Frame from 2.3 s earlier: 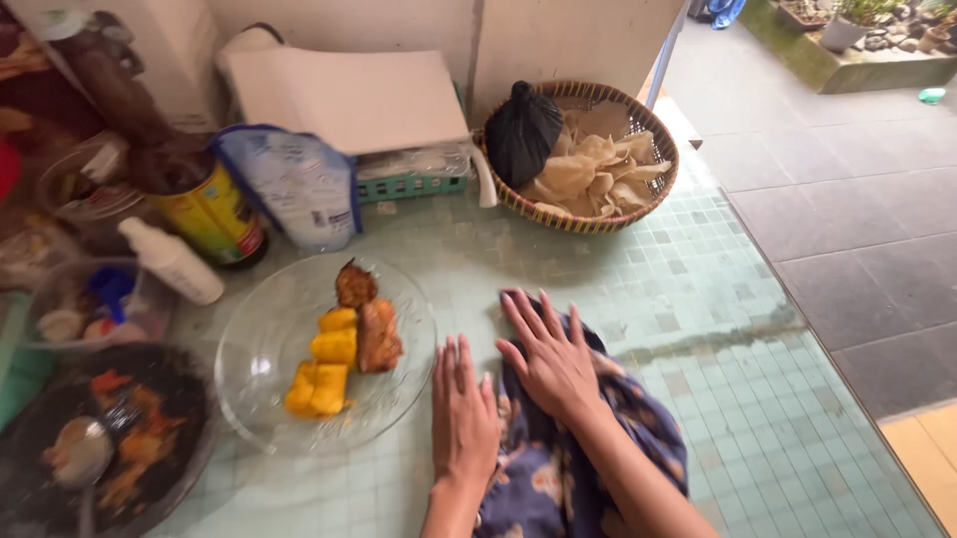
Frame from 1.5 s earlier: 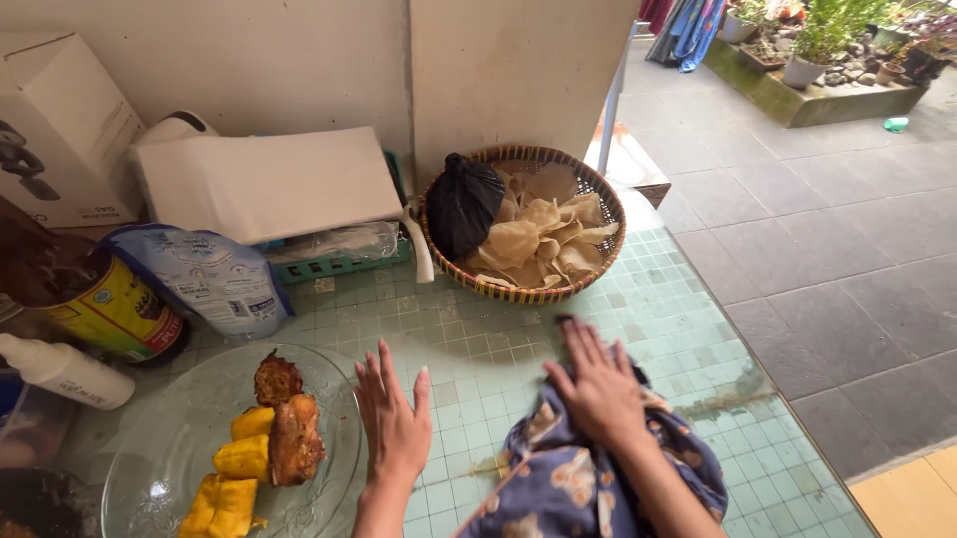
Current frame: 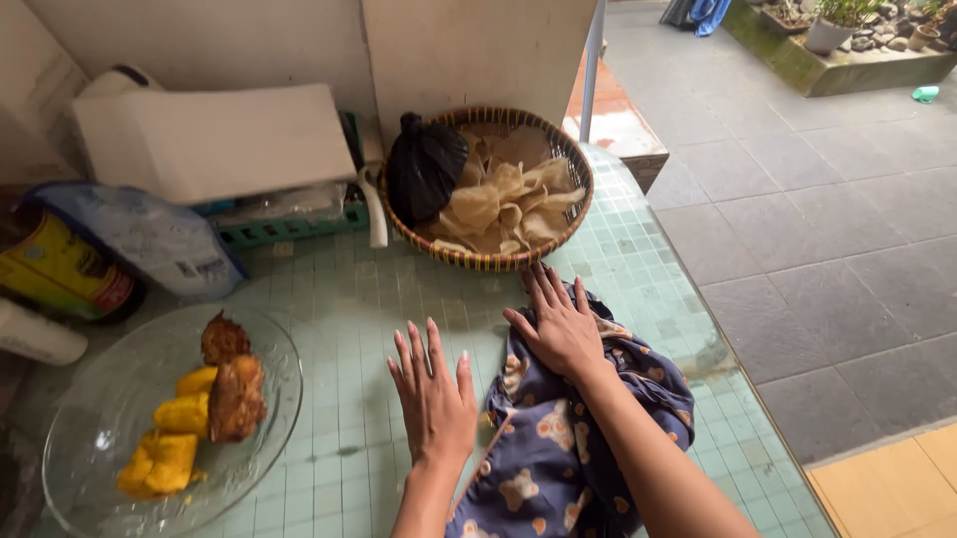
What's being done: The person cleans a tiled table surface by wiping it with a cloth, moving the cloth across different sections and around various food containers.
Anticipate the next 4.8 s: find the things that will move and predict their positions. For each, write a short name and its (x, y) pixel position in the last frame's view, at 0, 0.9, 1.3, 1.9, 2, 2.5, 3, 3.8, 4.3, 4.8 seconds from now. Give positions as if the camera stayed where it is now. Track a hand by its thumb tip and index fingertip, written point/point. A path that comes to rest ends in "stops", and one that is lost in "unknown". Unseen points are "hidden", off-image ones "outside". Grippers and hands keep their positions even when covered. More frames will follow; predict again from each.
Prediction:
navy teddy-bear print cloth: (571, 426) (605, 467) (581, 403) (670, 387) (656, 374) (675, 346) (621, 280) (636, 282) (661, 342) (677, 369)
left hand: (465, 356)/(425, 322) (448, 373)/(419, 340) (447, 369)/(422, 336) (510, 340)/(475, 304) (538, 330)/(507, 293) (540, 298)/(512, 269) (550, 292)/(529, 266) (541, 282)/(522, 263) (537, 288)/(522, 270) (540, 289)/(526, 273)
right hand: (508, 316)/(530, 267) (505, 421)/(503, 359) (493, 325)/(503, 278) (567, 350)/(577, 299) (579, 305)/(595, 259) (576, 329)/(575, 277) (580, 192)/(588, 153) (593, 194)/(607, 162) (614, 276)/(593, 238) (605, 261)/(618, 219)

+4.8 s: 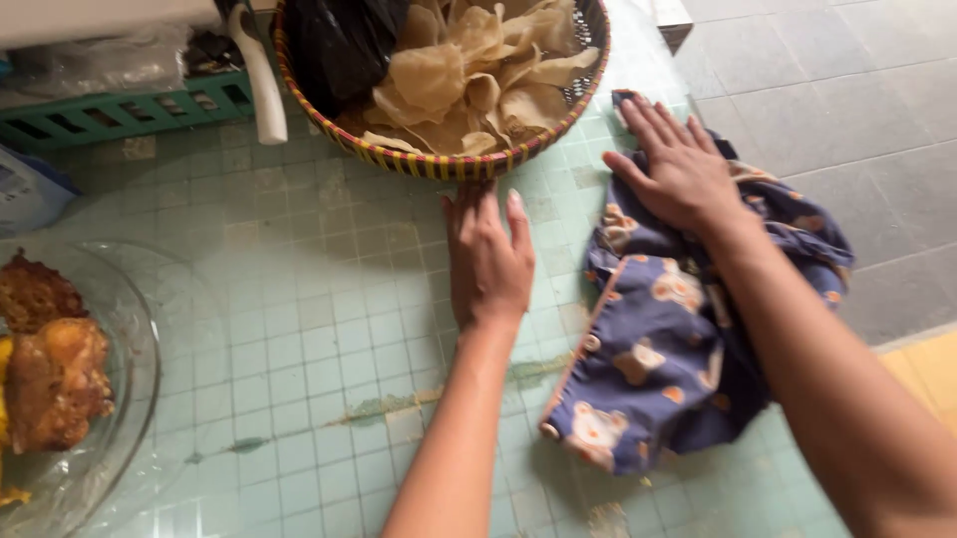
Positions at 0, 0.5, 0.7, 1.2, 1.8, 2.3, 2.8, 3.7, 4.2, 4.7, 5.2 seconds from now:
navy teddy-bear print cloth: (688, 306) outside (762, 445) (690, 429) (709, 407) (715, 403) (707, 391) (716, 398) (713, 392) (702, 431) (712, 422)
left hand: (511, 196)/(494, 172) (510, 256)/(479, 215) (459, 320)/(414, 261) (432, 310)/(391, 260) (431, 308)/(393, 263) (440, 310)/(395, 265) (445, 307)/(398, 264) (447, 308)/(400, 265) (449, 310)/(398, 267) (447, 324)/(399, 280) (447, 334)/(397, 288)
right hand: (607, 159)/(629, 98) (583, 498)/(585, 392) (658, 291)/(696, 219) (525, 384)/(530, 295) (607, 311)/(641, 235) (634, 273)/(664, 223) (633, 252)/(664, 208) (638, 265)/(670, 219) (635, 234)/(665, 196) (633, 272)/(664, 230) (629, 278)/(666, 223)

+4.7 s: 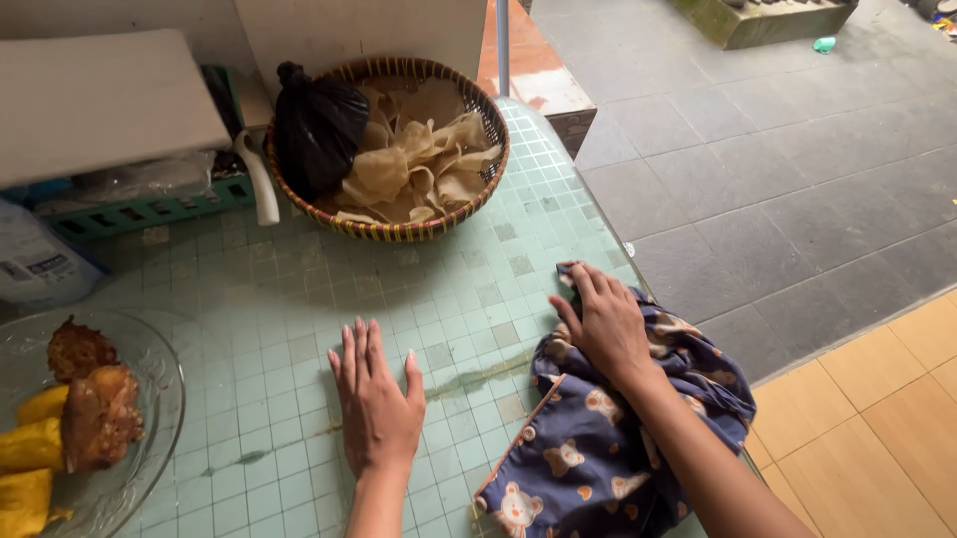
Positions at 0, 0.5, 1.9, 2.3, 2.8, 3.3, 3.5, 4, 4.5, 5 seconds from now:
navy teddy-bear print cloth: (621, 418) (632, 413) outside outside outside (594, 537) (574, 530) (561, 467) (691, 525) (778, 529)
left hand: (411, 356)/(369, 324) (412, 363)/(368, 330) (341, 435)/(301, 391) (325, 466)/(288, 419) (313, 472)/(278, 427) (315, 468)/(281, 418) (321, 464)/(285, 415) (326, 455)/(292, 407) (384, 435)/(352, 394) (617, 428)/(598, 375)
right hand: (553, 300)/(573, 266) (553, 305)/(578, 260) (487, 401)/(512, 339) outside (479, 424)/(512, 358) (485, 403)/(511, 336) (457, 409)/(489, 342) (455, 365)/(466, 309) (585, 514)/(577, 462) (648, 469)/(673, 397)

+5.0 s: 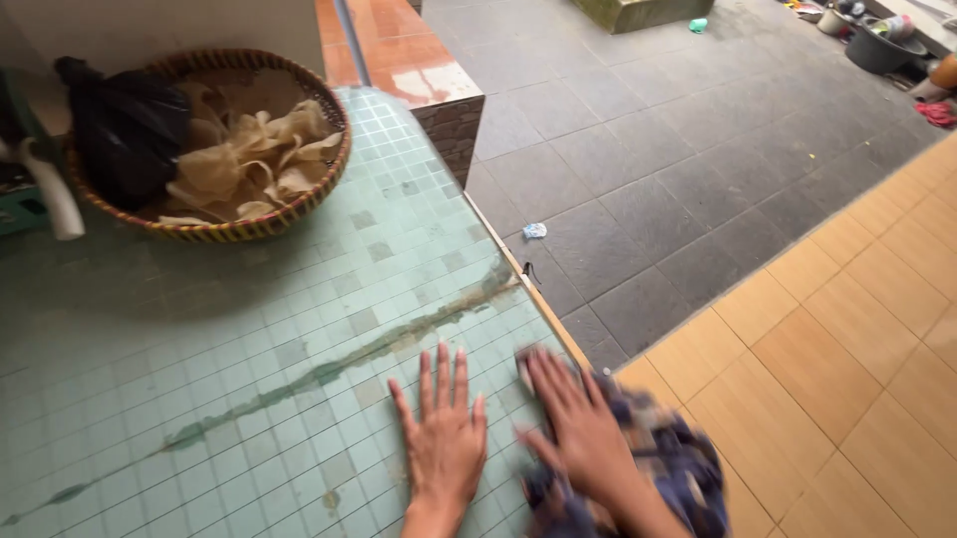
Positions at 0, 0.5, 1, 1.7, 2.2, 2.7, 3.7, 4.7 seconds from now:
navy teddy-bear print cloth: (628, 463) (635, 468) (655, 515) (668, 524) outside outside (534, 520) (567, 419)
left hand: (482, 397)/(458, 349) (481, 401)/(457, 356) (481, 401)/(453, 358) (483, 402)/(456, 360) (481, 402)/(454, 359) (394, 406)/(362, 360) (330, 411)/(283, 370) (328, 414)/(284, 373)
right hand: (517, 432)/(534, 359) (518, 369)/(539, 309) (543, 404)/(556, 357) (549, 439)/(560, 388) (586, 451)/(586, 405) unknown

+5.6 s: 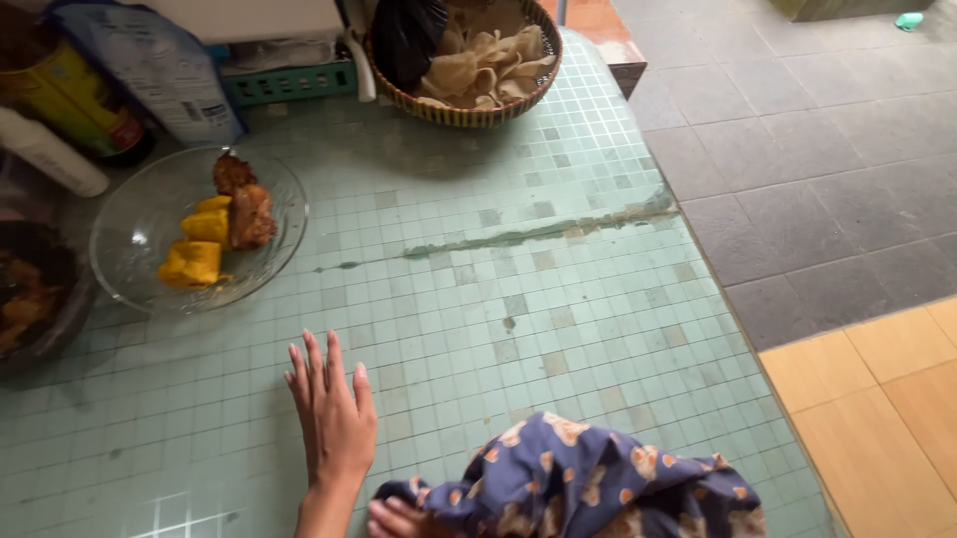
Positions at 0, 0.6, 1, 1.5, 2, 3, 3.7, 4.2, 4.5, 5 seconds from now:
navy teddy-bear print cloth: (591, 486) (592, 426) (590, 439) (566, 440) (559, 453) (504, 470) (502, 472) (494, 459) (594, 439) (631, 412)
left hand: (362, 367)/(330, 331) (261, 451)/(218, 416) (290, 448)/(249, 414) (296, 447)/(256, 412) (291, 445)/(256, 411) (202, 486)/(154, 457) (197, 500)/(147, 467) (216, 505)/(169, 469) (229, 507)/(185, 467) (315, 467)/(277, 424)
right hand: (445, 509)/(435, 423) (403, 400)/(420, 328) (419, 391)/(430, 345) (407, 432)/(402, 379) (390, 464)/(382, 407) outside/(300, 506) (331, 516)/(324, 455) (320, 490)/(320, 421) (516, 440)/(498, 352) (558, 375)/(591, 324)

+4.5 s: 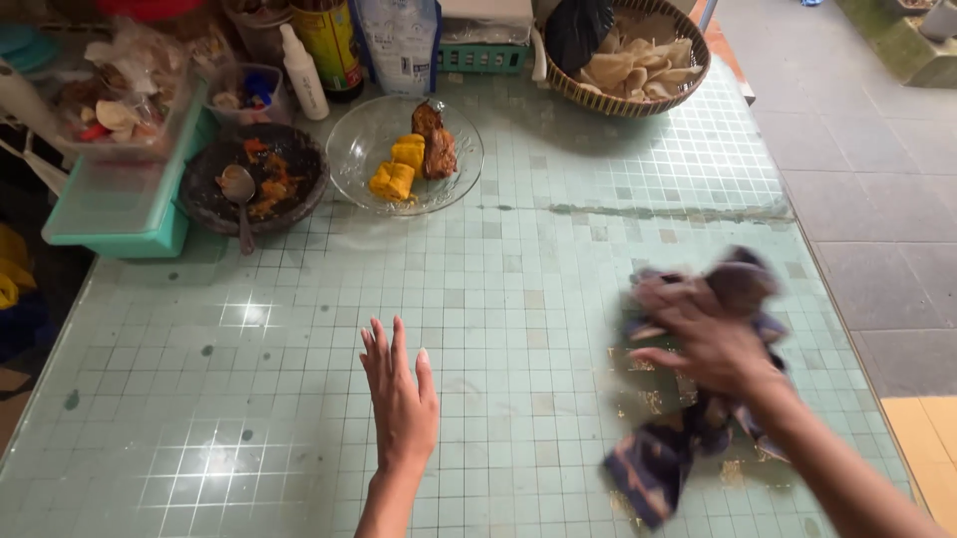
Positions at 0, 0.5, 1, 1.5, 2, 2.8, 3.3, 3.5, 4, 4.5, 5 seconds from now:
navy teddy-bear print cloth: (710, 374) (731, 374) (641, 404) (804, 501) outside (643, 528) outside outside outside outside outside
left hand: (421, 355)/(392, 320) (486, 343)/(461, 305) (547, 325)/(528, 285) (677, 385)/(664, 339) (644, 408)/(631, 360) (371, 446)/(339, 404) outside outside outside outside outside
right hand: (637, 367)/(632, 295) (669, 332)/(702, 298) (560, 390)/(568, 336) (807, 412)/(835, 394) (793, 529)/(854, 523) (619, 488)/(614, 425) (617, 516)/(625, 472) outside outside outside outside

